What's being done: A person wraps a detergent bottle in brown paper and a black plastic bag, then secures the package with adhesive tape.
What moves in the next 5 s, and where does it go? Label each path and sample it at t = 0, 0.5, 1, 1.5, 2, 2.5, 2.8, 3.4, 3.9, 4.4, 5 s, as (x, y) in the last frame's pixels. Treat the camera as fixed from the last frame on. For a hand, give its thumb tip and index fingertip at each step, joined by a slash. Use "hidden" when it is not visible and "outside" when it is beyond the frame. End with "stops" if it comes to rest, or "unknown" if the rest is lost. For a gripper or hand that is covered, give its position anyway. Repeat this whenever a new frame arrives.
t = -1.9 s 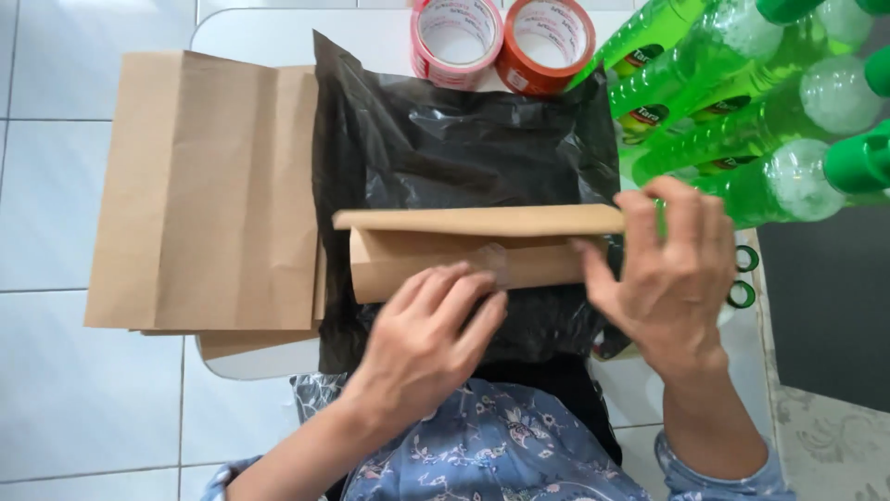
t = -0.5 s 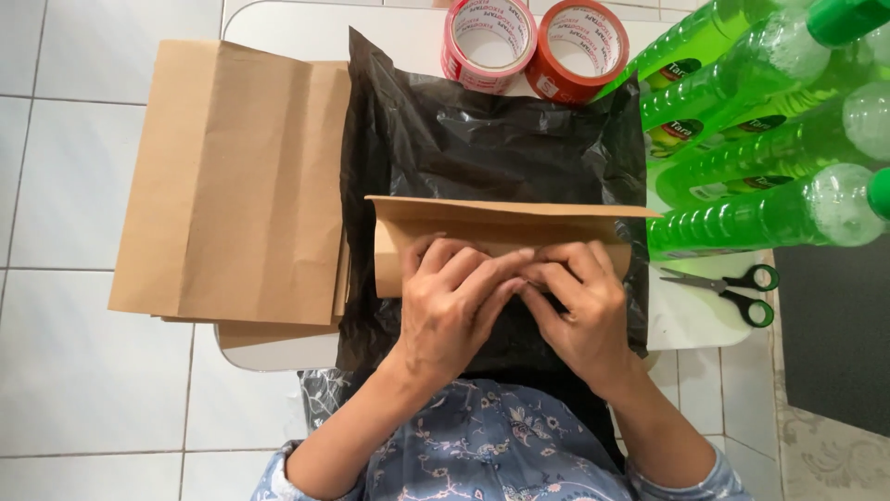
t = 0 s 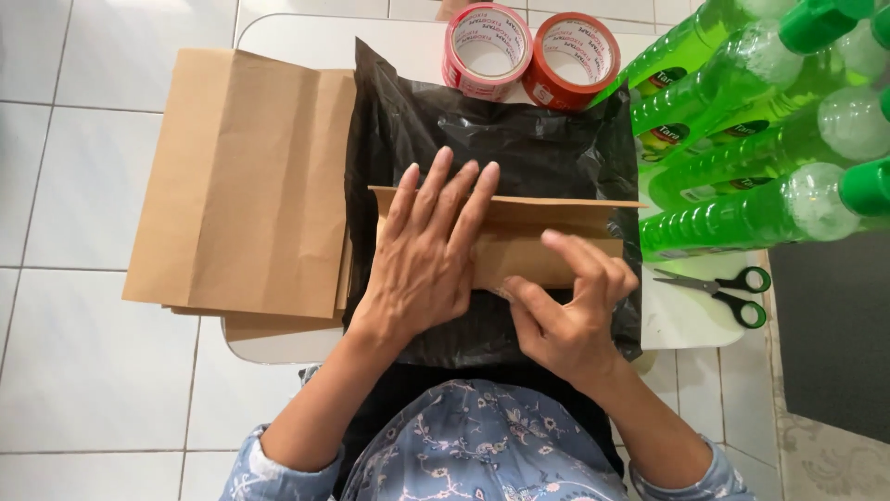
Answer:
left hand: (461, 238)/(499, 168) (470, 288)/(491, 234) (475, 271)/(487, 249) (474, 277)/(489, 261) (473, 279)/(485, 261) (477, 276)/(488, 272) (474, 277)/(485, 271) (476, 284)/(481, 279) (497, 309)/(492, 263) (488, 262)/(480, 262) (489, 244)/(475, 256)
right hand: (508, 278)/(509, 279) (504, 281)/(505, 278) (508, 281)/(506, 278) (510, 256)/(509, 264) (502, 249)/(505, 254) (497, 246)/(504, 250) (498, 246)/(508, 246) (499, 248)/(519, 220) (499, 253)/(520, 233) (497, 254)/(512, 259) (498, 239)/(518, 249)

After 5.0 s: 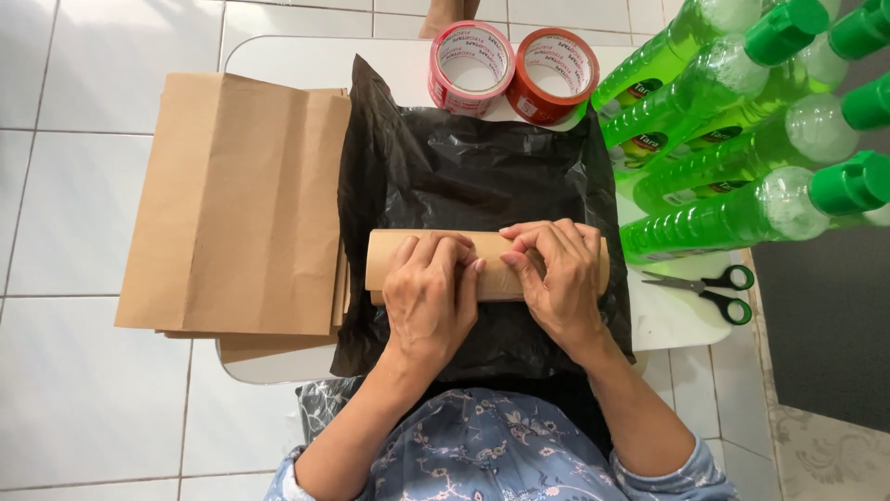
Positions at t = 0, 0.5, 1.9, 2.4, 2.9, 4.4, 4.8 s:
left hand: (482, 255)/(469, 267) (474, 261)/(478, 263) (422, 333)/(428, 310) (426, 353)/(420, 319) (428, 346)/(421, 318) (453, 358)/(447, 367) (453, 321)/(448, 321)
right hand: (490, 250)/(510, 259) (497, 248)/(513, 250) (502, 285)/(476, 216) (492, 283)/(473, 218) (493, 299)/(485, 239) (514, 298)/(491, 247) (509, 297)/(495, 262)

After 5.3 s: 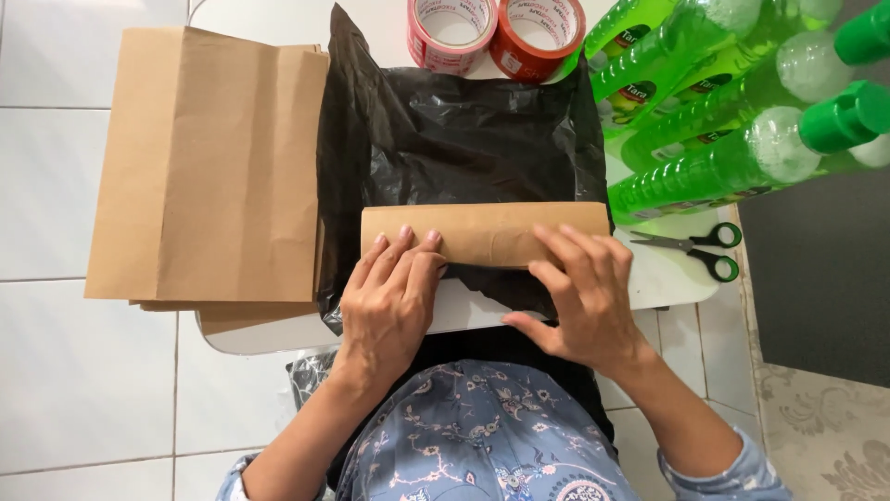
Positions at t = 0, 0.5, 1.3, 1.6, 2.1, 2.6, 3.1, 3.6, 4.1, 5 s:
brown paper-wrapped bottle: (485, 235) (490, 233) (485, 223) (486, 222) (482, 217) (480, 220) (473, 215) (486, 243) (499, 263) (501, 271)
black plastic bag: (470, 181) (473, 179) (473, 172) (474, 175) (470, 172) (468, 175) (468, 173) (480, 197) (494, 220) (485, 224)
left hand: (446, 256)/(437, 260) (450, 252)/(440, 258) (454, 250)/(431, 245) (452, 246)/(440, 242) (446, 241)/(444, 236) (437, 233)/(434, 228) (447, 246)/(457, 226) (473, 293)/(457, 224) (475, 316)/(439, 233) (496, 129)/(486, 103)
right hand: (499, 317)/(524, 256) (564, 289)/(567, 287) (596, 227)/(603, 241) (624, 230)/(623, 228) (492, 281)/(489, 226) (474, 277)/(491, 195) (477, 278)/(490, 190) (493, 306)/(501, 213) (503, 321)/(521, 236) (495, 329)/(513, 244)

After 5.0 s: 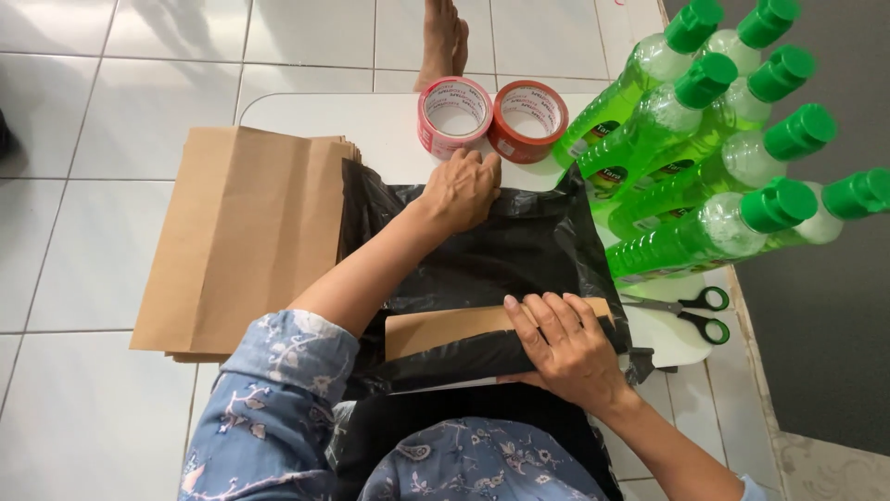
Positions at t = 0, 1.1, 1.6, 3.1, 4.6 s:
brown paper-wrapped bottle: (494, 320) (497, 315) (495, 306) (487, 290) hidden
black plastic bag: (487, 278) (488, 265) (484, 262) (480, 251) (479, 265)
left hand: (494, 195)/(485, 174) (441, 168)/(441, 162) (458, 159)/(477, 142) (478, 322)/(467, 284) (446, 290)/(433, 291)
right hand: (490, 374)/(503, 296) (495, 363)/(516, 290) (492, 358)/(514, 285) (499, 356)/(503, 269) (514, 324)/(513, 293)

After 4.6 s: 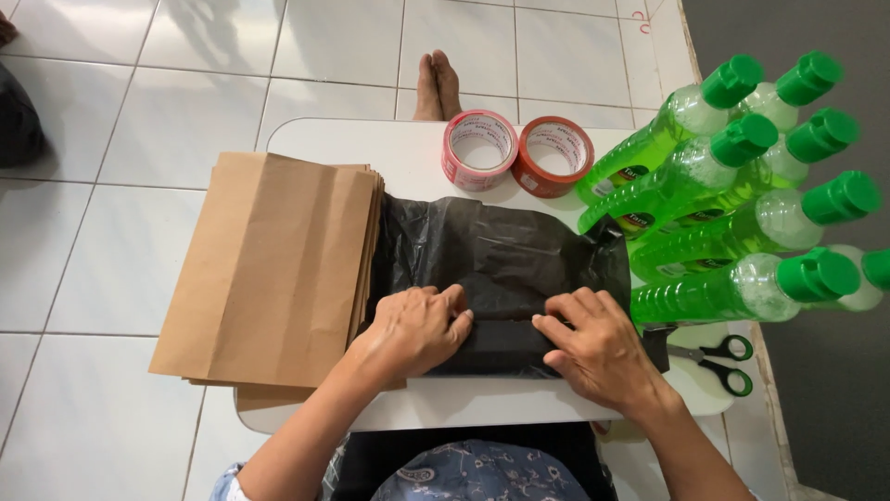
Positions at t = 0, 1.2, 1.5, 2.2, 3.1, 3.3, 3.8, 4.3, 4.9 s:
black plastic bag: (501, 291) (511, 288) (507, 289) (498, 296) (494, 302) (496, 303) (502, 294) (502, 303) (507, 314)
left hand: (465, 314)/(451, 313) (418, 252)/(411, 237) (401, 215)/(398, 206) (392, 255)/(393, 222) (381, 262)/(374, 246) (385, 263)/(375, 244) (496, 392)/(499, 294) (488, 388)/(485, 309) (481, 392)/(477, 323)
right hand: (537, 358)/(535, 321) (493, 367)/(501, 308) (491, 365)/(501, 307) (490, 363)/(492, 299) (490, 380)/(484, 299) (490, 380)/(486, 301) (497, 373)/(504, 298) (495, 379)/(502, 307) (537, 393)/(540, 317)

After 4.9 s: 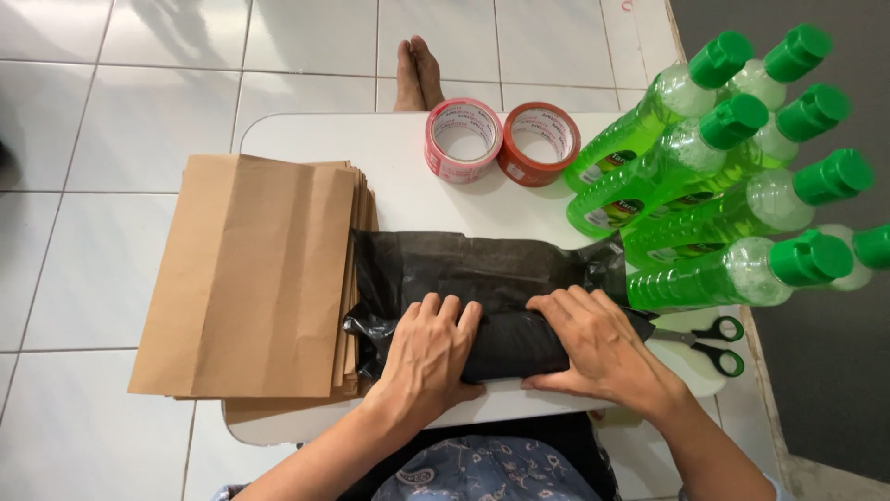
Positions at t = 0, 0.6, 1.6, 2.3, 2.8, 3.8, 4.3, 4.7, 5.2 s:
black plastic bag: (496, 306) (498, 302) (500, 307) (500, 304) (495, 300) (506, 307) (505, 324) stops
left hand: (474, 386)/(467, 317) (472, 385)/(458, 305) (477, 383)/(449, 306) (488, 377)/(449, 304) (510, 381)/(519, 292) (510, 373)/(496, 299) (511, 370)/(491, 314) (513, 375)/(496, 310) (532, 367)/(507, 297)
right hand: (529, 384)/(530, 308) (523, 371)/(537, 307) (521, 369)/(563, 305) (519, 365)/(558, 291) (524, 350)/(543, 279) (523, 267)/(524, 268) (532, 303)/(507, 300) (531, 294)/(512, 290) (531, 288)/(518, 287)

